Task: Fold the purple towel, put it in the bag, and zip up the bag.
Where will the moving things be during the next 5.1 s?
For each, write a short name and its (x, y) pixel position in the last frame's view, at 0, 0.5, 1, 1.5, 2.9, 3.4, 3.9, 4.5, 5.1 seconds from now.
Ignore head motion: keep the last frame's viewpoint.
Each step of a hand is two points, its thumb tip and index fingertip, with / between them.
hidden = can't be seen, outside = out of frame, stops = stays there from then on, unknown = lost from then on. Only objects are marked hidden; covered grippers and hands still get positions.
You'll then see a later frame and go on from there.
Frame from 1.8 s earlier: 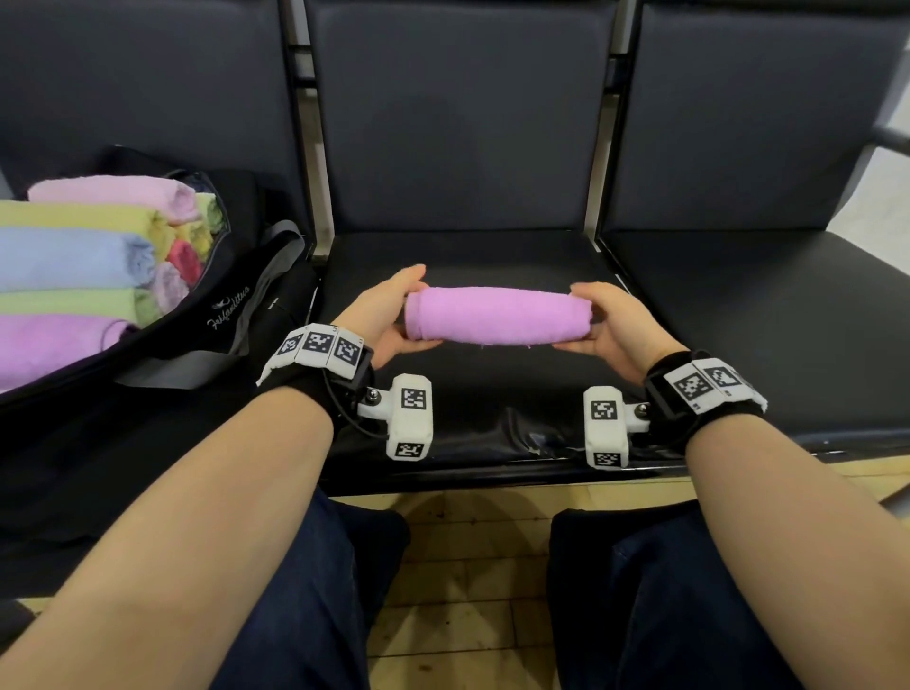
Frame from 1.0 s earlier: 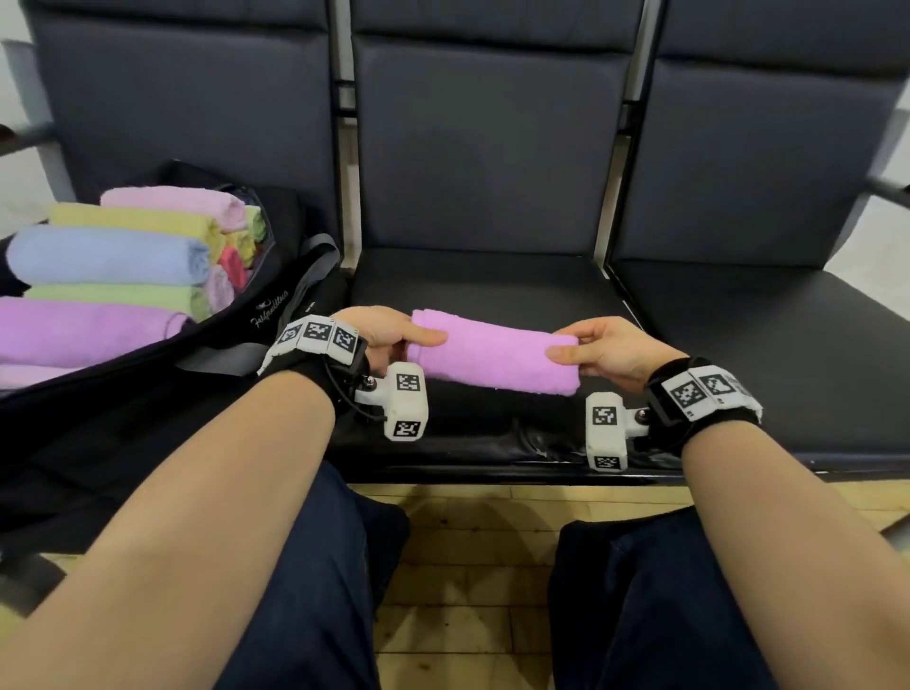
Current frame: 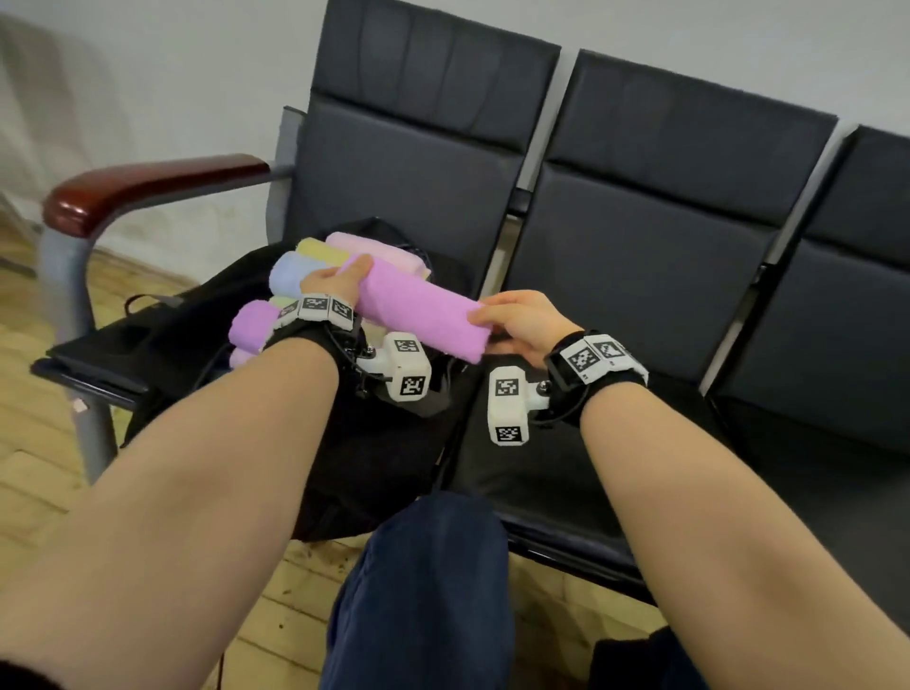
rolled purple towel: (418, 307) (330, 298) (333, 312) (343, 314) (287, 289) stops
black duffel bag: (348, 413) (348, 413) (348, 413) (348, 413) (342, 394) (363, 389) (366, 384) (354, 382) (356, 404)
left hand: (366, 253)/(347, 269) (262, 245)/(257, 262) (274, 266)/(270, 288) (277, 265)/(241, 266) (406, 333)/(384, 325) (402, 307)/(389, 323) (375, 283)/(382, 290) (331, 256)/(324, 261) (371, 269)/(371, 275)
right hand: (469, 321)/(467, 312) (366, 305)/(369, 292) (369, 322)/(375, 313) (393, 302)/(409, 305) (433, 332)/(429, 329) (434, 317)/(420, 314) (437, 284)/(433, 280) (389, 245)/(383, 246) (446, 287)/(423, 291)

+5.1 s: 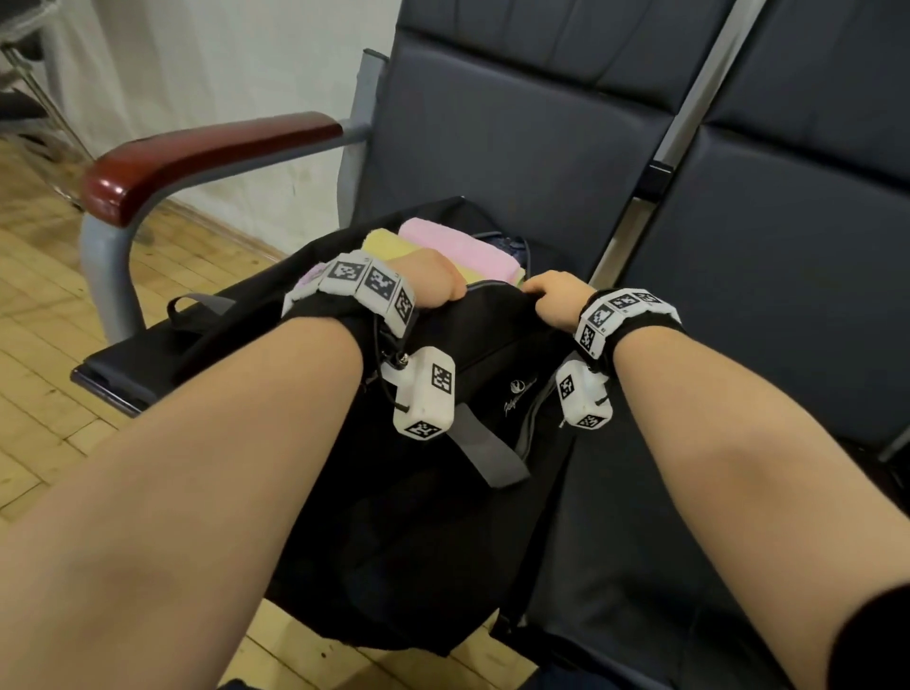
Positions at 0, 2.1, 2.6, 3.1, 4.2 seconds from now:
black duffel bag: (419, 434) (373, 422) (359, 427) (376, 420) (370, 425)
left hand: (454, 287)/(452, 290) (283, 397)/(249, 351) unknown
right hand: (547, 305)/(515, 305) (329, 326)/(426, 272) (327, 327)/(424, 273) stops

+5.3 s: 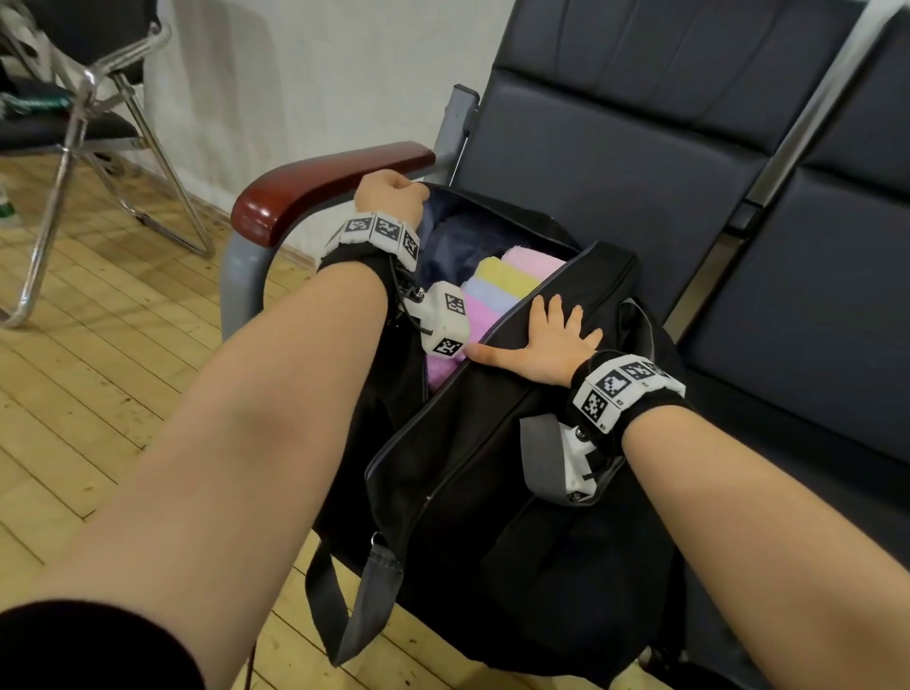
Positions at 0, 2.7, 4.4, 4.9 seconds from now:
black duffel bag: (498, 448) (511, 450) (509, 482) (516, 462)
left hand: (422, 191)/(421, 197) (391, 551)/(397, 509) unknown
right hand: (465, 353)/(538, 297) (401, 517)/(409, 499) (389, 522)/(386, 502) (414, 483)/(427, 481)

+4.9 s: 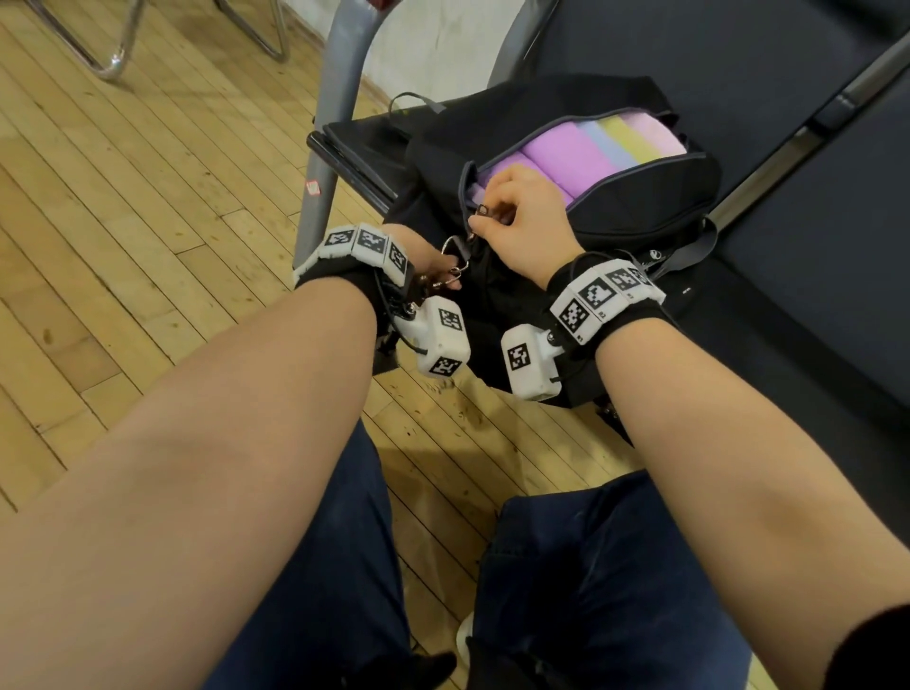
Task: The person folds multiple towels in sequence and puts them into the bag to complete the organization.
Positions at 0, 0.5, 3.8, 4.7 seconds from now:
black duffel bag: (555, 228) (542, 229) (646, 196) (639, 197)
left hand: (456, 255)/(442, 277) (433, 236)/(405, 217) (704, 123)/(682, 116) (714, 99)/(703, 96)
right hand: (473, 222)/(483, 224) (556, 155)/(561, 160) (717, 95)/(731, 92) (689, 126)/(697, 137)

